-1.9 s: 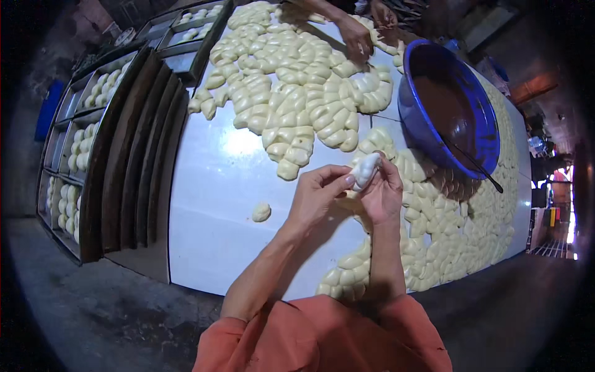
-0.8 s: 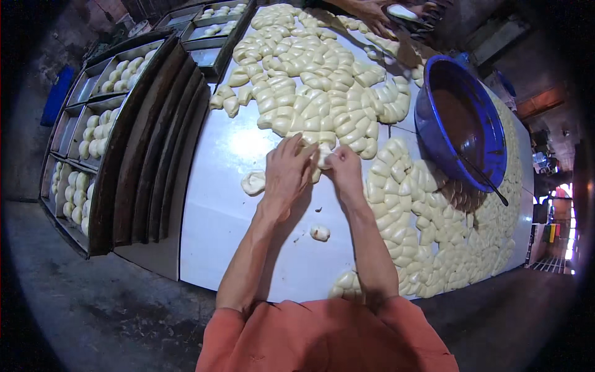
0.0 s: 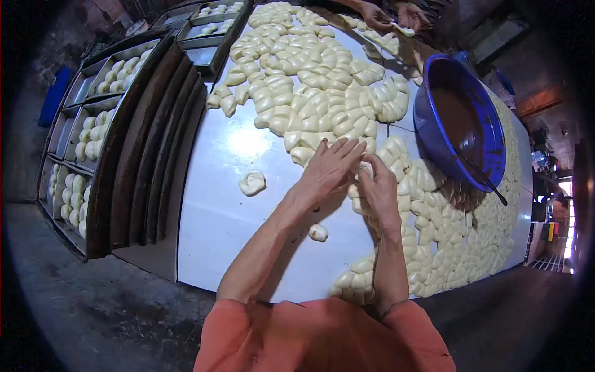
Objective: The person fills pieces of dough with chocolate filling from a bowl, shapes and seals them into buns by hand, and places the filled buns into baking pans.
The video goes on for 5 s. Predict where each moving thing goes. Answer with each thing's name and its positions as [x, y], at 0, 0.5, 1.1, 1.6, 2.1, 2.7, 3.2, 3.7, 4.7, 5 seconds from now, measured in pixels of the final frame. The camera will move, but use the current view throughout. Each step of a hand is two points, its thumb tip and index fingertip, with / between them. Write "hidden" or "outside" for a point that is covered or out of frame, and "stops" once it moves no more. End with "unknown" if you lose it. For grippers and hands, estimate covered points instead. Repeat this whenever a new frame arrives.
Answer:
chocolate-filled dough piece: [365, 170] [364, 178] [374, 186] [399, 200] [448, 142] [448, 158] [354, 181] [341, 191] [317, 222] [315, 227]
left hand: [349, 173]/[361, 144] [348, 177]/[346, 174] [372, 195]/[367, 174] [412, 216]/[394, 152] [378, 202]/[376, 180] [393, 191]/[393, 185] [343, 173]/[341, 167] [337, 167]/[336, 164] [309, 211]/[300, 196] [319, 240]/[309, 222]
right hand: [364, 167]/[363, 158] [355, 177]/[356, 172] [379, 188]/[377, 172] [400, 190]/[397, 182] [447, 132]/[445, 133] [455, 136]/[449, 136] [351, 184]/[357, 164] [343, 195]/[338, 181] [330, 221]/[330, 214] [323, 222]/[324, 220]

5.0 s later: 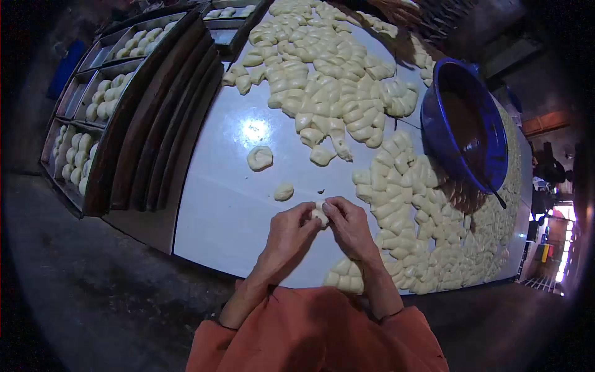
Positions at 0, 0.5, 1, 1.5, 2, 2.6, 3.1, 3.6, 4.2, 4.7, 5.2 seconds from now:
chocolate-filled dough piece: [322, 155] [334, 151] [359, 150] [373, 157] [388, 166] [505, 191] [443, 147] [440, 143] [357, 140] [353, 149] [337, 175]
left hand: [322, 222]/[314, 204] [328, 168]/[322, 148] [343, 151]/[343, 146] [368, 168]/[360, 144] [390, 166]/[380, 132] [375, 185]/[374, 157] [370, 202]/[369, 185] [404, 166]/[402, 162] [357, 142]/[353, 136] [350, 145]/[350, 144] [337, 170]/[340, 165]
right hand: [328, 204]/[329, 204] [344, 142]/[348, 132] [345, 153]/[348, 150] [376, 160]/[373, 145] [376, 171]/[381, 155] [513, 195]/[513, 188] [431, 149]/[429, 147] [450, 129]/[446, 128] [356, 150]/[362, 141] [348, 163]/[352, 150] [345, 167]/[346, 161]

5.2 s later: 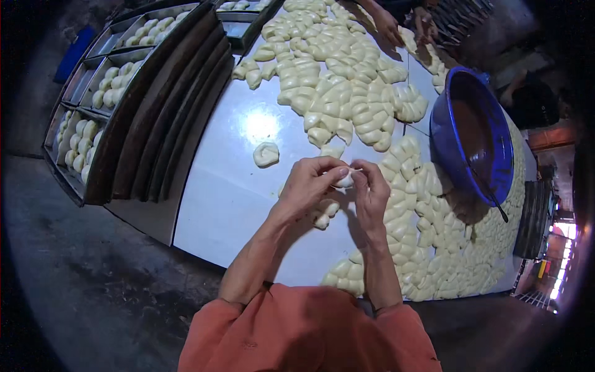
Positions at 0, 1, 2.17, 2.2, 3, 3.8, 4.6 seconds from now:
small chocolate-smudged dough bun: [321, 221] [303, 215] [59, 125] [59, 126] hidden hidden hidden
chocolate-filled dough piece: [328, 207] [309, 209] [60, 121] [60, 121] hidden hidden hidden
chocolate-filled dough piece: [344, 178] [317, 200] [63, 115] [62, 116] hidden hidden hidden
pale dough piece: [331, 152] [331, 152] [331, 152] [331, 152] [331, 152] [337, 162] [353, 198]
left hand: [344, 173]/[347, 168] [313, 220]/[302, 193] [62, 128]/[60, 118] [62, 129]/[62, 119] [44, 228]/[39, 212] [298, 187]/[297, 164] [360, 204]/[356, 164]
right hand: [352, 170]/[354, 164] [317, 198]/[315, 190] [71, 101]/[76, 96] [73, 102]/[78, 97] [206, 49]/[221, 43] [332, 163]/[339, 152] [345, 200]/[346, 187]

